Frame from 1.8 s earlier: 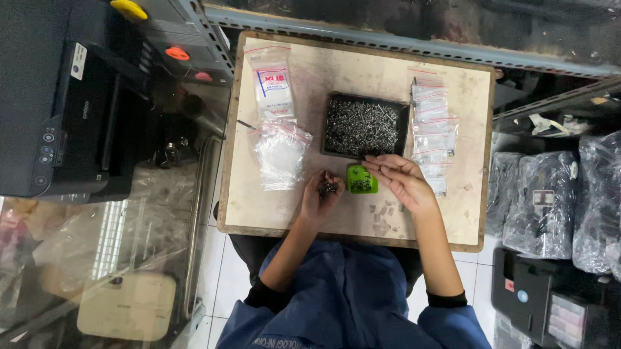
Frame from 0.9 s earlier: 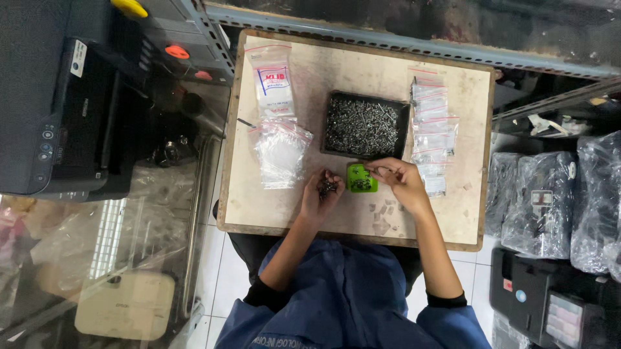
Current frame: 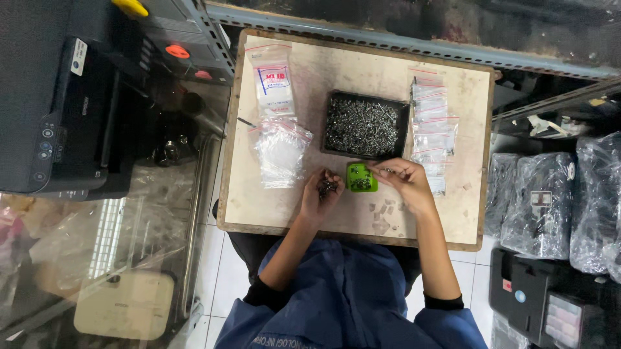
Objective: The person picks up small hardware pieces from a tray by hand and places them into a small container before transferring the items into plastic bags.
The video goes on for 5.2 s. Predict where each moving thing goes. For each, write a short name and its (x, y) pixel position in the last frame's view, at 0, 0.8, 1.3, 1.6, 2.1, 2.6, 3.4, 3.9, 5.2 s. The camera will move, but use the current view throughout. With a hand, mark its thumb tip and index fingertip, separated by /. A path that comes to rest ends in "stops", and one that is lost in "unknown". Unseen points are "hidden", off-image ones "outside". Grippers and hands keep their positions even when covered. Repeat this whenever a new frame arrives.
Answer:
right hand: (379, 171)/(376, 164) (378, 170)/(374, 166) (371, 168)/(370, 164) (378, 166)/(368, 163) (375, 158)/(376, 178) (378, 162)/(383, 182) (368, 164)/(377, 180) (379, 170)/(365, 158) (384, 174)/(373, 164)

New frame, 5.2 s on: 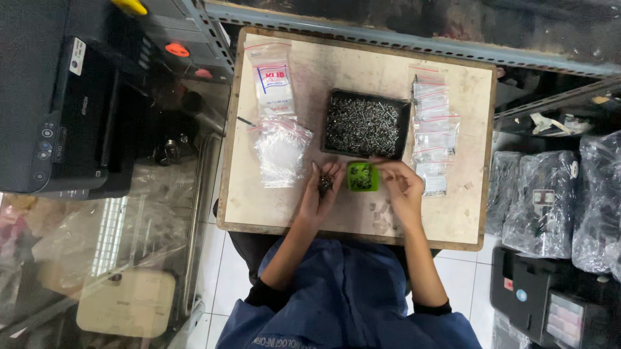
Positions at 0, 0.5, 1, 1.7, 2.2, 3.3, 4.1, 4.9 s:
small green plastic container: (362, 176) (362, 176) (362, 176) (360, 178) (399, 178) (361, 181) (367, 173) (367, 173)
small clear zip bag: hidden hidden (287, 149) (303, 173) (349, 193) (341, 195) (356, 205) (367, 208)
left hand: (316, 163)/(331, 164) (342, 123)/(378, 123) (327, 138)/(298, 117) (323, 177)/(284, 157) (372, 208)/(355, 171) (361, 204)/(335, 171) (354, 195)/(358, 190) (352, 202)/(354, 200)
right hand: (385, 175)/(374, 165) (365, 200)/(359, 200) (395, 204)/(393, 203) (343, 193)/(383, 168) (393, 198)/(420, 165) (359, 197)/(379, 165) (357, 212)/(369, 199) (389, 207)/(390, 206)

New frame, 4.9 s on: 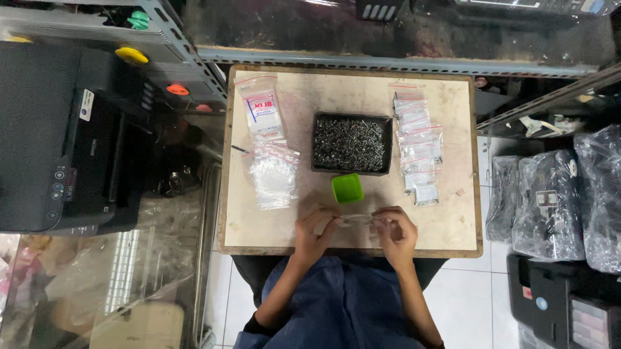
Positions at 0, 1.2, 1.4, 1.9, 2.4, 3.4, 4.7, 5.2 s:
small clear zip bag: (356, 222) (374, 242) (377, 243) (376, 243) (378, 248) (406, 170) stops
left hand: (339, 216)/(340, 215) (359, 235)/(364, 236) (361, 241)/(367, 236) (367, 237)/(370, 236) (368, 245)/(374, 243) (329, 208)/(328, 203) (285, 183)/(262, 178) (279, 185)/(261, 180)
right hand: (375, 218)/(375, 217) (388, 237)/(393, 236) (389, 237)/(393, 236) (382, 241)/(387, 241) (377, 244)/(383, 246) (463, 178)/(469, 176) (326, 167)/(333, 140) (337, 159)/(339, 149)

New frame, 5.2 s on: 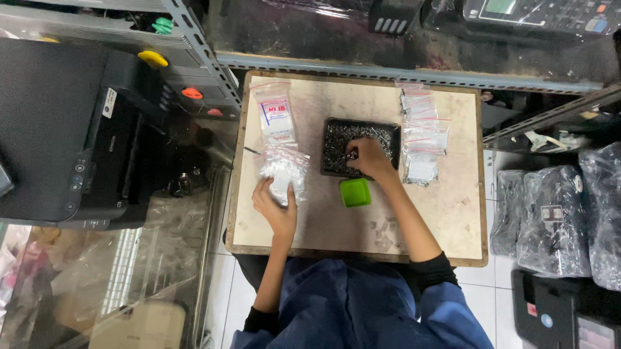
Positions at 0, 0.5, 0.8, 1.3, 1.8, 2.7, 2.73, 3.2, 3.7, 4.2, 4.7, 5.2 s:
handful of small metal screws: (353, 153) (375, 146) (380, 143) (374, 149) (375, 162) (380, 182) (380, 182) (378, 188) (381, 184) (376, 189) (377, 187) (380, 184)
right hand: (347, 164)/(349, 154) (374, 125)/(378, 137) (380, 126)/(379, 127) (380, 129)/(368, 122) (378, 151)/(370, 145) (367, 171)/(363, 183) (366, 172)/(363, 183) (366, 184)/(358, 183) (362, 180)/(362, 187) (368, 175)/(355, 177) (362, 183)/(352, 177) (363, 176)/(357, 182)

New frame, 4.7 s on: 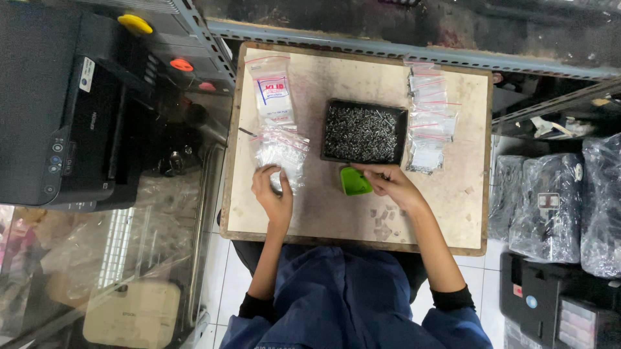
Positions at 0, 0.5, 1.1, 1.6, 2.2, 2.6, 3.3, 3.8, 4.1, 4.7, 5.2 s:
right hand: (365, 172)/(354, 165) (366, 164)/(360, 171) (366, 169)/(362, 175) (367, 162)/(359, 173) (371, 161)/(362, 172) (366, 172)/(361, 174) (366, 166)/(364, 183) (364, 167)/(368, 188) (358, 186)/(374, 199) (360, 175)/(367, 192) (369, 177)/(362, 177)

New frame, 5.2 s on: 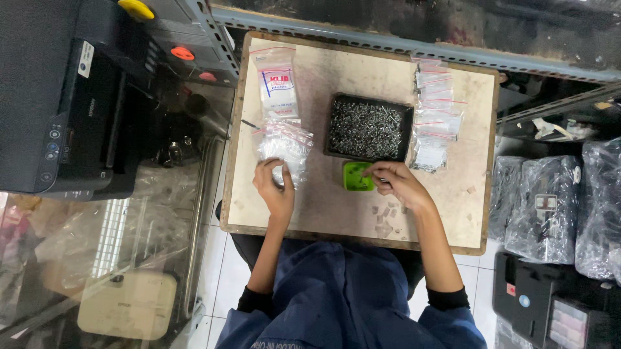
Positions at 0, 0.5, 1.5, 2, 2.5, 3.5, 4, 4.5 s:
handful of small metal screws: (382, 180) (382, 175) (387, 167) (383, 173) (383, 175) (380, 172) (381, 179) (383, 182)
right hand: (374, 173)/(366, 174) (369, 170)/(355, 167) (369, 162)/(370, 168) (376, 160)/(368, 164) (371, 166)/(365, 171) (384, 175)/(368, 160) (378, 172)/(364, 163) (378, 166)/(371, 180)

